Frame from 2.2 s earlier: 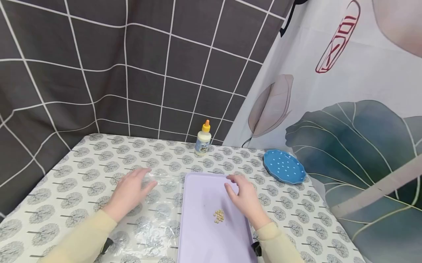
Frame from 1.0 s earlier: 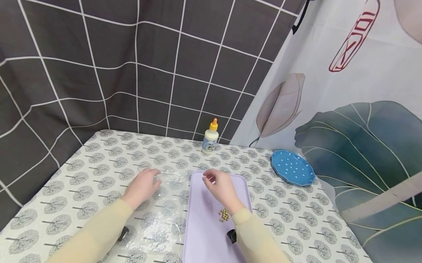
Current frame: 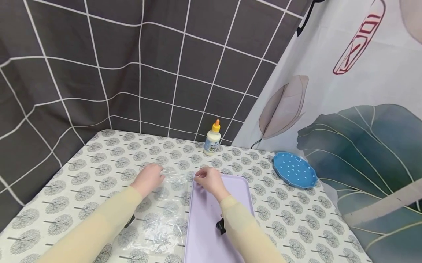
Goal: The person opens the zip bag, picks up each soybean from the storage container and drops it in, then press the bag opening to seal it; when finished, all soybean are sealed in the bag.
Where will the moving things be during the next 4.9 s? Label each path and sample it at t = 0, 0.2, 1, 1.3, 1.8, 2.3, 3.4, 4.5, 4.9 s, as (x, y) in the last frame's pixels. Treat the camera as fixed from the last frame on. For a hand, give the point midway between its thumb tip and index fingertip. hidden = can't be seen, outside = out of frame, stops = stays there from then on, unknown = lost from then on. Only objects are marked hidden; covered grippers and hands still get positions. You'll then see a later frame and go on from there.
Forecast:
clear plastic zip bag: (160, 215) (160, 215) (160, 213) (160, 214) (160, 214) (160, 214) (171, 210) (168, 206) (163, 205)
left hand: (164, 173) (165, 171) (160, 170) (162, 171) (164, 172) (163, 170) (190, 184) (195, 190) (197, 192)
right hand: (197, 178) (195, 178) (187, 174) (187, 175) (187, 179) (187, 178) (190, 189) (196, 191) (194, 196)

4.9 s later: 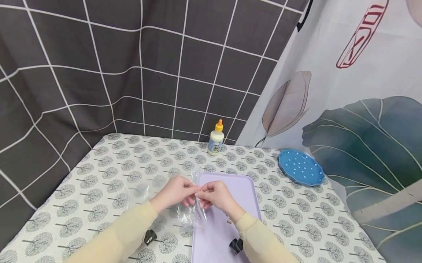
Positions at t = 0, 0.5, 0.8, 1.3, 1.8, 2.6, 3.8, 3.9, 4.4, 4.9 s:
clear plastic zip bag: (169, 205) (169, 205) (169, 204) (166, 197) (166, 199) (167, 201) (175, 199) stops
left hand: (201, 192) (200, 195) (201, 191) (202, 189) (200, 195) (196, 197) (185, 195) (184, 195) (181, 192) (180, 190)
right hand: (199, 196) (200, 196) (200, 195) (201, 195) (200, 198) (203, 198) (216, 197) (216, 197) (220, 200) (224, 200)

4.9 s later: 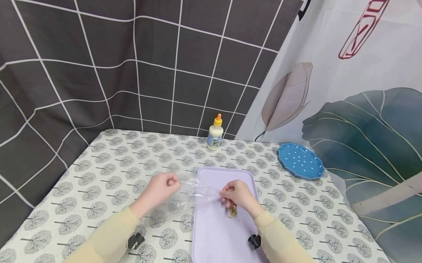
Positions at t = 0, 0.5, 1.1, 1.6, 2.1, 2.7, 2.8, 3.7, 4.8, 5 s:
small yellow soybean: hidden hidden hidden hidden hidden (236, 207) (236, 207) (231, 200) (210, 198) hidden
left hand: (179, 186) (185, 189) (189, 187) (189, 185) (190, 185) (191, 186) (190, 186) (192, 187) (196, 188) (196, 188)
right hand: (224, 196) (220, 195) (218, 194) (231, 195) (239, 206) (239, 209) (239, 209) (235, 200) (214, 200) (216, 200)

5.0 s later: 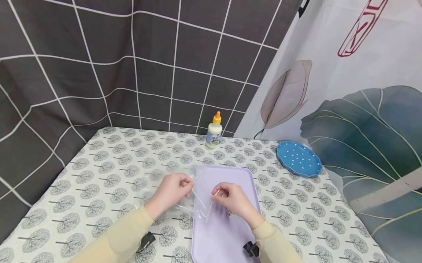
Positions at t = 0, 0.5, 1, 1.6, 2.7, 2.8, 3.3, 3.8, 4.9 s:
right hand: (215, 198) (223, 197) (231, 199) (236, 203) stops

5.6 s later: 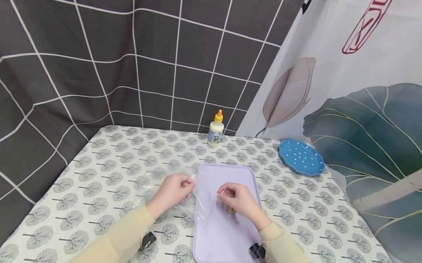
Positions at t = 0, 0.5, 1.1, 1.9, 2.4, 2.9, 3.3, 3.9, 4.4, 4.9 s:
small yellow soybean: (238, 223) (238, 223) (238, 223) (238, 223) (237, 222) (239, 223) (239, 223) (233, 206) (226, 202) (216, 202)
right hand: (221, 197) (216, 199) (219, 198) (235, 210) (239, 220) (240, 224) (242, 225) (236, 207) (229, 205) (219, 204)

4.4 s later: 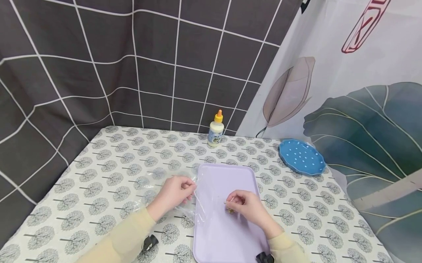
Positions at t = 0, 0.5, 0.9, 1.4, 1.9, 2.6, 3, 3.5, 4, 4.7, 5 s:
small yellow soybean: (226, 202) (216, 202) (210, 200) hidden hidden hidden hidden hidden hidden hidden hidden
small yellow soybean: hidden hidden hidden hidden hidden hidden (237, 210) (237, 210) (236, 210) (234, 203) (229, 198)
right hand: (229, 205) (220, 204) (213, 203) (213, 200) (228, 195) (239, 201) (240, 209) (239, 212) (240, 212) (236, 205) (231, 201)

